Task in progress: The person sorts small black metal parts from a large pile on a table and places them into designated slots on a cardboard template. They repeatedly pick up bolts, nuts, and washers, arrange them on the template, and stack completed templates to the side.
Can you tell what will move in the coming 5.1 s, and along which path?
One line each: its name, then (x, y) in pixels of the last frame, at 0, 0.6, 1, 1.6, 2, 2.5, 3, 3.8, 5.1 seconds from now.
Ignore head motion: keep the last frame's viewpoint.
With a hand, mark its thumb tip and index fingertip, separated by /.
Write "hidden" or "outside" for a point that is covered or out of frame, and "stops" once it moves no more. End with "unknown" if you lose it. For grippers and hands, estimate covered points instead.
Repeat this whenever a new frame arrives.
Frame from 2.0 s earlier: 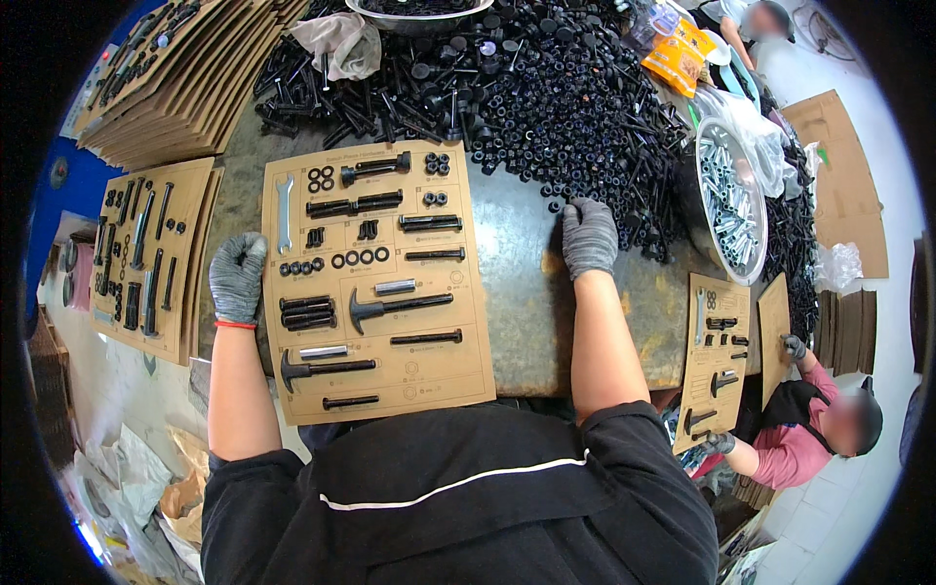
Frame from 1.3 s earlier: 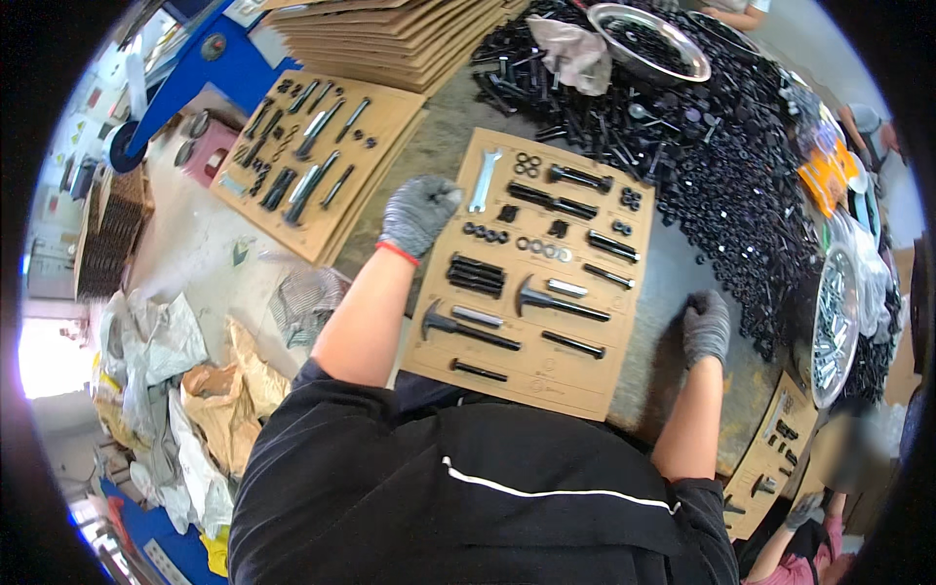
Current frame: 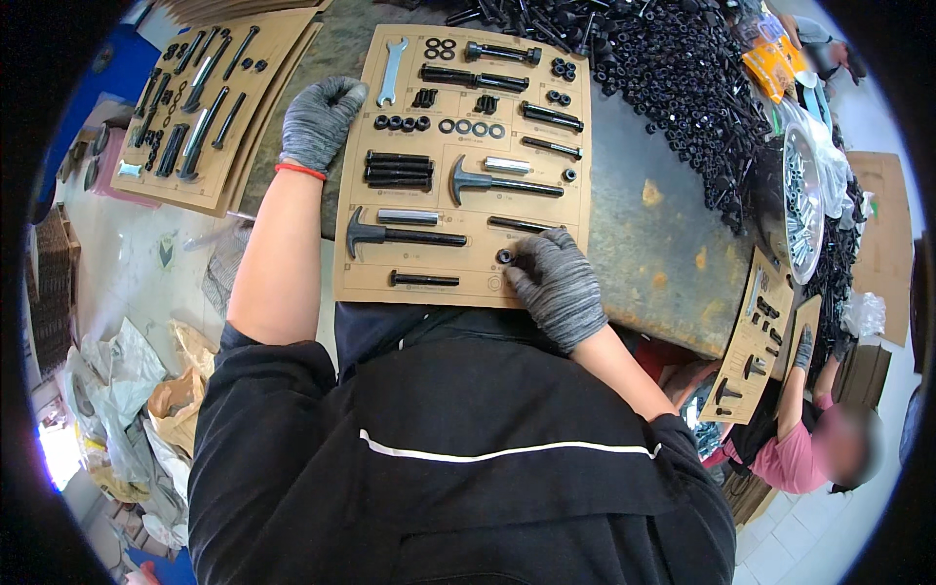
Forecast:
cardboard hardware template: (465, 158) (465, 158) (468, 156) (467, 154) (431, 170) (423, 193) (429, 184) (431, 169) (206, 100)
left hand: (363, 91)/(356, 89) (362, 97)/(356, 94) (332, 124)/(331, 131) (344, 296)/(356, 293) (287, 269)/(296, 271) (398, 352)/(410, 337) (303, 301)/(324, 300) (368, 278)/(372, 249) (132, 179)/(140, 161)
right hand: (519, 268)/(521, 254) (580, 117)/(584, 100) (577, 103)/(581, 88) (597, 86)/(591, 79) (567, 84)/(571, 76) (594, 174)/(607, 165) (597, 236)/(603, 221) (550, 78)/(553, 79) (277, 4)/outside

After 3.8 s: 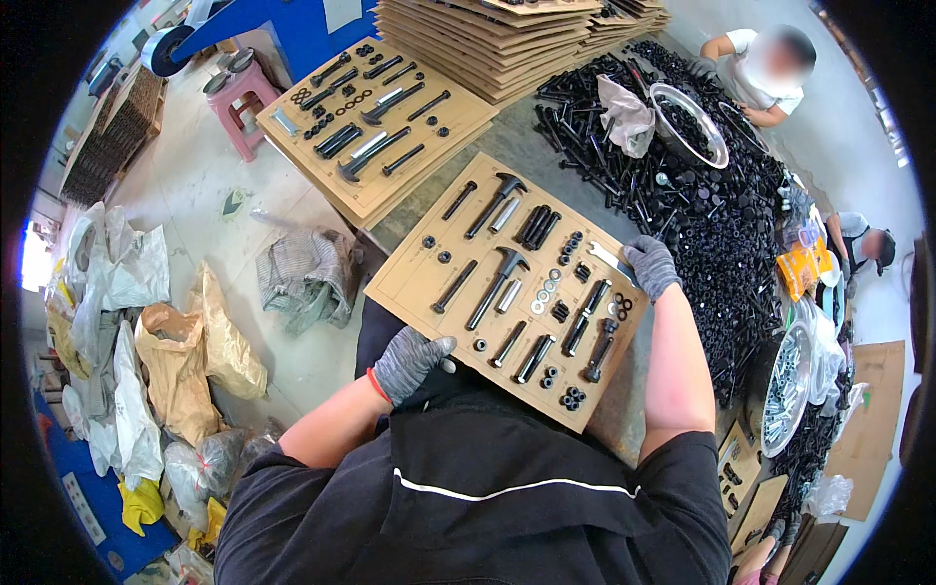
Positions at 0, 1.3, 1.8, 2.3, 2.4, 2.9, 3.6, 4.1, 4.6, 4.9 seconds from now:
cardboard hardware template: (519, 284) (369, 119) (371, 129) (377, 112) stops
cardboard hardware template: (734, 471) (734, 471) (734, 471) (734, 471) (734, 471) (699, 497) (639, 495) (580, 371) (542, 313) (546, 312)
left hand: (453, 341)/(457, 321) (282, 133)/(291, 124) (275, 151)/(278, 159) (559, 351)/(557, 347) (598, 411)/(591, 405) (644, 490)/(637, 484) (638, 458)/(636, 451) (519, 451)/(506, 452) (450, 320)/(448, 326) (492, 255)/(481, 252)
right hand: (625, 248)/(626, 248) (466, 84)/(480, 81) (488, 120)/(500, 107) (670, 449)/(675, 442) (665, 513)/(668, 510) (650, 545)/(661, 532) (586, 582)/(599, 554) (568, 495)/(563, 473) (656, 393)/(668, 382) (711, 356)/(723, 353)

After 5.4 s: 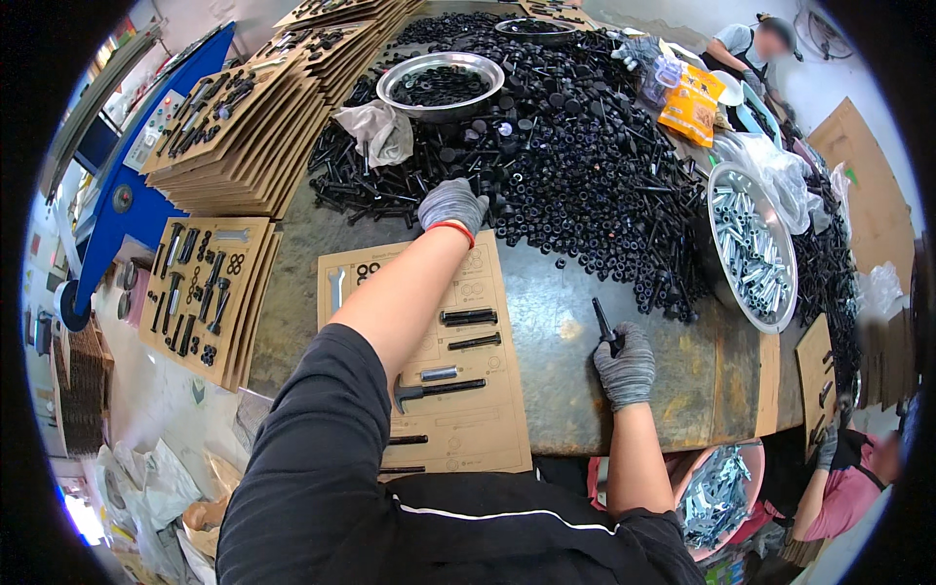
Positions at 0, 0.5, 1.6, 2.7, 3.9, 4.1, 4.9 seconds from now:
black round-headed bolt: (604, 325) (597, 312) (414, 265) stops
left hand: (483, 199)/(462, 195) (423, 222)/(412, 214) (313, 271)/(300, 254) (322, 263)/(321, 256) (389, 379)/(391, 351) (386, 377)/(388, 349) (386, 382)/(384, 349)
right hand: (607, 341)/(617, 328) (600, 329)/(613, 316) (461, 140)/(464, 124) (415, 119)/(427, 118) (420, 380)/(419, 349) (415, 375)/(414, 344) (442, 237)/(437, 206)

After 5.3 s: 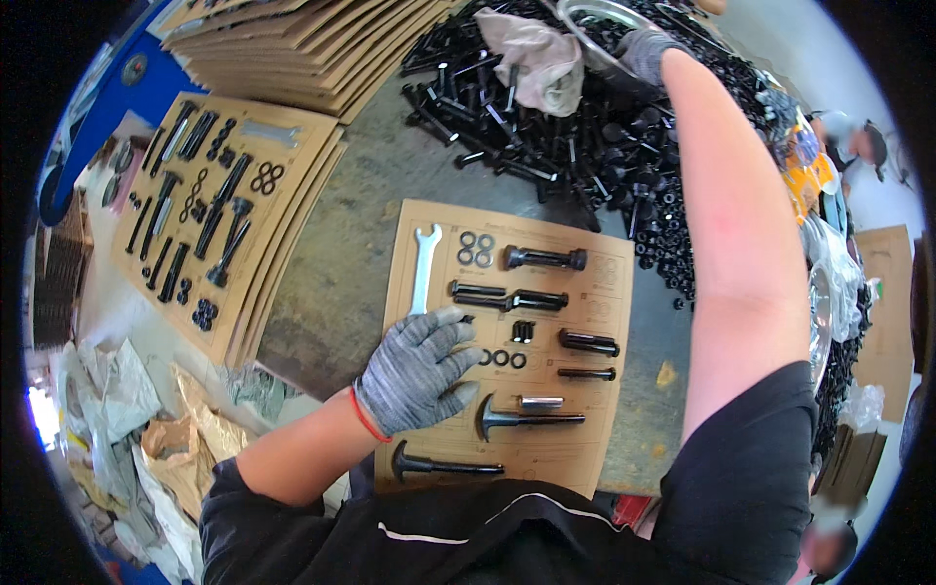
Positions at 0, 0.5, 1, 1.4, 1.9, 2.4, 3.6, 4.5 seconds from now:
pair of long black bolts: hidden hidden hidden hidden hidden hidden (318, 350) (434, 394)
pair of long black bolts: hidden hidden hidden hidden hidden (602, 191) (684, 390) (443, 404)
left hand: (467, 388)/(472, 352) (469, 380)/(476, 349) (465, 376)/(471, 346) (462, 373)/(474, 345) (451, 336)/(466, 310) (522, 169)/(524, 157) (331, 350)/(319, 347) (415, 407)/(415, 375)
right hand: (627, 60)/(637, 53) (666, 72)/(659, 80) (544, 353)/(553, 344) (504, 412)/(504, 391) (310, 511)/(308, 495) (590, 206)/(599, 195) (676, 400)/(684, 395) (468, 410)/(479, 373)

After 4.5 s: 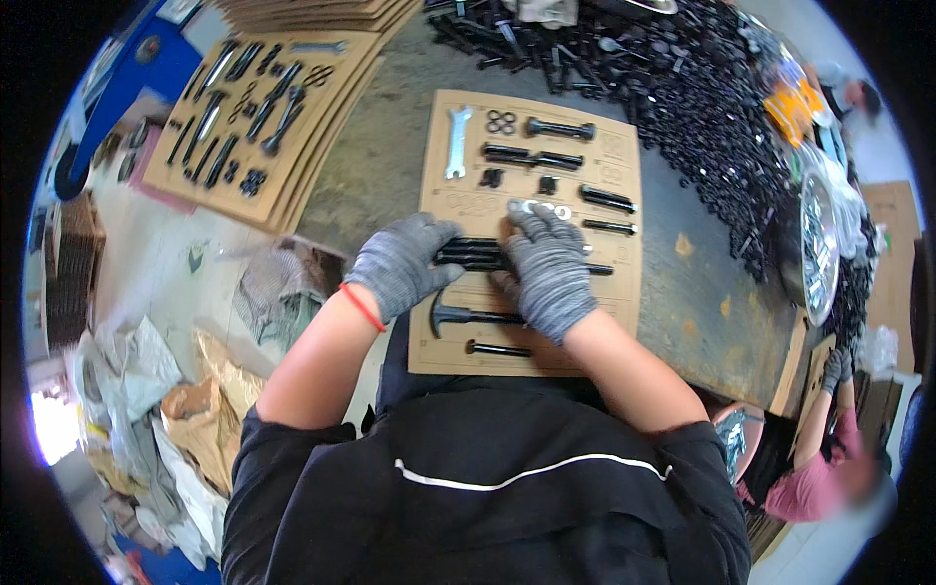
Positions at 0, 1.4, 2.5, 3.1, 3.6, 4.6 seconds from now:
left hand: (449, 270)/(447, 240) (377, 199)/(360, 182) (409, 296)/(402, 268) (470, 360)/(470, 342) (471, 362)/(473, 333) (384, 199)/(377, 192)
right hand: (499, 275)/(508, 238) (796, 225)/(792, 225) (542, 298)/(540, 278) (604, 305)/(602, 296) (605, 304)/(608, 289) (632, 143)/(655, 130)

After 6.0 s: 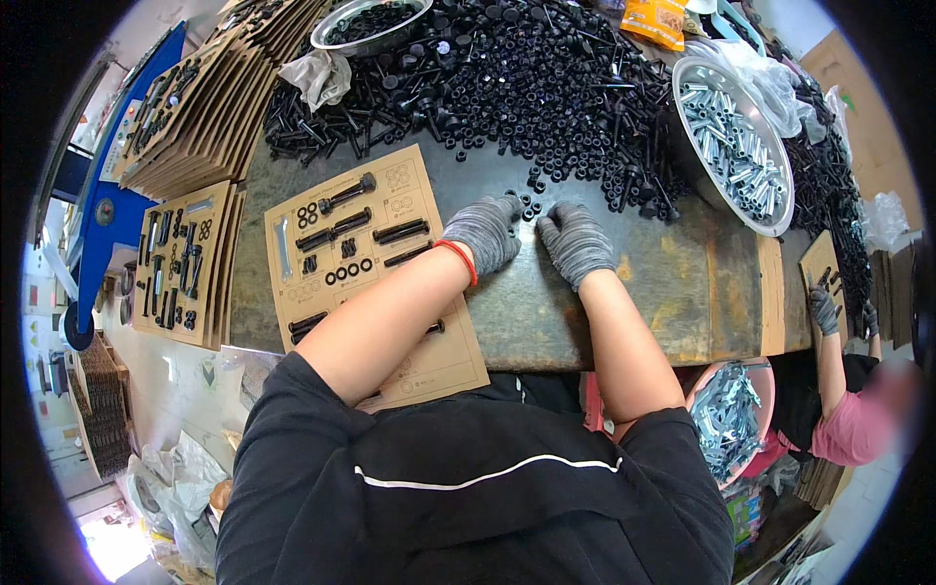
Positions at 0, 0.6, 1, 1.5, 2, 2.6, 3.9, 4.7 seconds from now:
handful of black nuts: (515, 216) (524, 237) (467, 226) (364, 211) (395, 177) stops
handful of black nuts: (553, 218) (554, 236) (567, 216) (561, 223) (452, 181) hidden hidden hidden
handful of black nuts: hidden hidden hidden hidden hidden hidden (524, 210) (298, 308)
left hand: (519, 238)/(513, 213) (516, 258)/(513, 234) (465, 246)/(453, 226) (372, 222)/(362, 199) (398, 193)/(387, 171) (422, 197)/(418, 156) (523, 220)/(522, 206) (301, 311)/(298, 301)
right hand: (543, 225)/(553, 218) (540, 252)/(551, 229) (562, 208)/(575, 204) (560, 234)/(567, 216) (441, 196)/(455, 177) (500, 182)/(499, 156) (535, 221)/(538, 209) (418, 246)/(411, 230)

